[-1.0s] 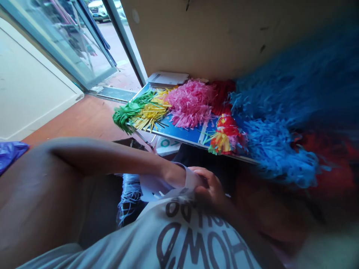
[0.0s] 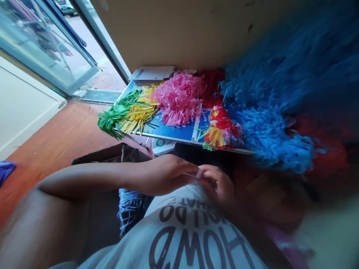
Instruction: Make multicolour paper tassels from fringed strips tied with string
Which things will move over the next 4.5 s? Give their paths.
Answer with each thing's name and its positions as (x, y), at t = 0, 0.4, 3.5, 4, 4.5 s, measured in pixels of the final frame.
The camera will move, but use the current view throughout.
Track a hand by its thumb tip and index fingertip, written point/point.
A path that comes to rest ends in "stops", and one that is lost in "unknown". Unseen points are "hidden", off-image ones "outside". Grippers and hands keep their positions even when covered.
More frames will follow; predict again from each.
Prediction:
white printed paper envelope: (194, 176) (196, 177) (185, 167) (162, 190) (179, 156)
left hand: (194, 179)/(198, 182) (198, 180)/(203, 180) (172, 170)/(169, 173) (133, 190)/(135, 182) (148, 186)/(151, 170)

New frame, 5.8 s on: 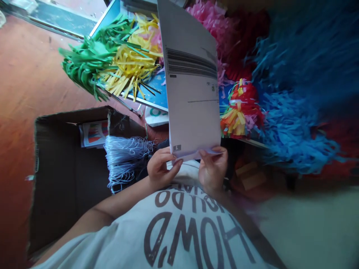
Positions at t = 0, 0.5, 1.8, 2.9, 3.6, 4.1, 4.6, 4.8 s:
white printed paper envelope: (192, 86) (195, 91) (192, 104) (199, 95) (196, 101) (201, 110) outside (216, 160)
left hand: (180, 161)/(177, 160) (178, 151)/(176, 157) (187, 157)/(185, 152) (189, 159)/(174, 141) (184, 154)/(172, 134) (184, 156)/(177, 134) (204, 137)/(200, 137) (229, 139)/(191, 136)
right hand: (202, 150)/(215, 150) (197, 154)/(203, 155) (197, 150)/(200, 158) (198, 150)/(207, 154) (204, 153)/(211, 146) (207, 155)/(214, 150) (188, 193)/(177, 188) (244, 231)/(240, 199)

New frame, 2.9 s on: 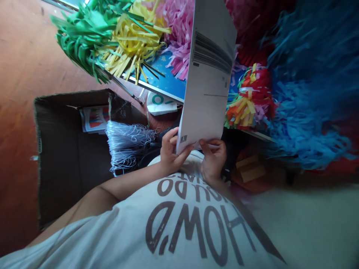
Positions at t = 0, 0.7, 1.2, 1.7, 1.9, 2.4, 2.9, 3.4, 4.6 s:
white printed paper envelope: (208, 78) (203, 85) (208, 96) hidden (226, 146) (230, 148) (227, 148) (229, 140) (284, 68)
left hand: (192, 148)/(178, 128) (187, 142)/(175, 121) (187, 144)/(181, 121) (218, 117)/(210, 120) (246, 121)/(200, 118) (243, 130)/(224, 124) (246, 123)/(233, 124) (252, 97)/(241, 98) (201, 126)/(195, 131)
right hand: (201, 140)/(210, 144) (207, 142)/(215, 136) (210, 144)/(218, 140) (192, 179)/(179, 175) (256, 219)/(255, 186) (282, 120)/(239, 125) (258, 122)/(239, 122) (298, 114)/(296, 103) outside

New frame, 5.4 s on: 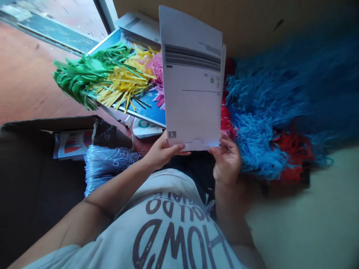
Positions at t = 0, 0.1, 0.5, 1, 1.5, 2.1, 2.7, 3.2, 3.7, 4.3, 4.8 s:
white printed paper envelope: (192, 86) (192, 85) (200, 94) (211, 106) (215, 104) (212, 101) (210, 102) (213, 104) (223, 102) (216, 104) (219, 108)
left hand: (185, 146)/(183, 136) (186, 147)/(183, 136) (184, 138)/(187, 137) (176, 140)/(177, 134) (175, 144)/(174, 141) (176, 146)/(178, 144) (181, 148)/(177, 148) (187, 152)/(181, 153) (189, 160)/(186, 162) (189, 161)/(187, 155) (185, 156)/(185, 144)
right hand: (211, 149)/(223, 141) (208, 149)/(220, 141) (201, 148)/(207, 155) (211, 151)/(226, 145) (206, 156)/(222, 148) (210, 154)/(220, 151) (197, 158)/(198, 158) (200, 160)/(200, 160) (203, 151)/(204, 157) (210, 152)/(233, 149) (214, 156)/(228, 148)

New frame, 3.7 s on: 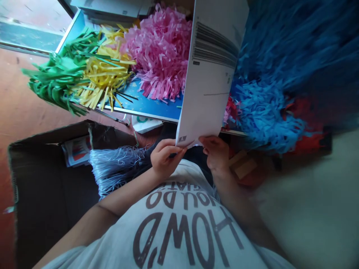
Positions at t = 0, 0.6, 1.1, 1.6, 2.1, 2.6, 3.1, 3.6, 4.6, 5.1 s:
white printed paper envelope: (212, 71) (202, 76) (207, 81) (200, 83) (208, 78) (203, 92) (199, 102) (218, 67) (275, 135) (195, 150)
left hand: (184, 149)/(181, 152) (184, 150)/(178, 144) (179, 146)/(174, 133) (170, 140)/(170, 127) (173, 139)/(164, 131) (177, 147)/(170, 136) (175, 143)/(168, 133) (175, 136)/(178, 135) (204, 136)/(194, 147) (190, 129)/(181, 134)
right hand: (199, 136)/(202, 142) (205, 136)/(233, 127) (210, 139)/(227, 127) (214, 143)/(220, 132) (215, 147)/(217, 134) (216, 141)/(222, 133) (210, 151)/(222, 134) (212, 150)/(228, 136) (189, 157)/(177, 153) (216, 118)/(207, 121)

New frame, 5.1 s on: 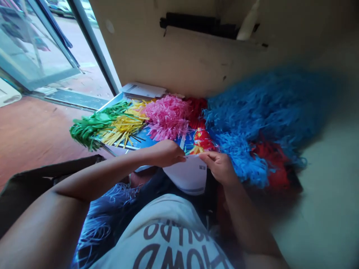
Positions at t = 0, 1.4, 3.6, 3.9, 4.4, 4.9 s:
white printed paper envelope: (188, 174) (202, 174) hidden (233, 202) (216, 188) (218, 191)
small brown cardboard piece: hidden hidden (262, 214) (222, 189) (213, 179) (217, 181)
left hand: (185, 159)/(178, 163) (199, 154)/(198, 157) unknown
right hand: (199, 151)/(196, 154) (214, 162)/(214, 163) (274, 218)/(279, 214) (238, 192)/(237, 180) (219, 167)/(214, 167) (220, 167)/(217, 169)

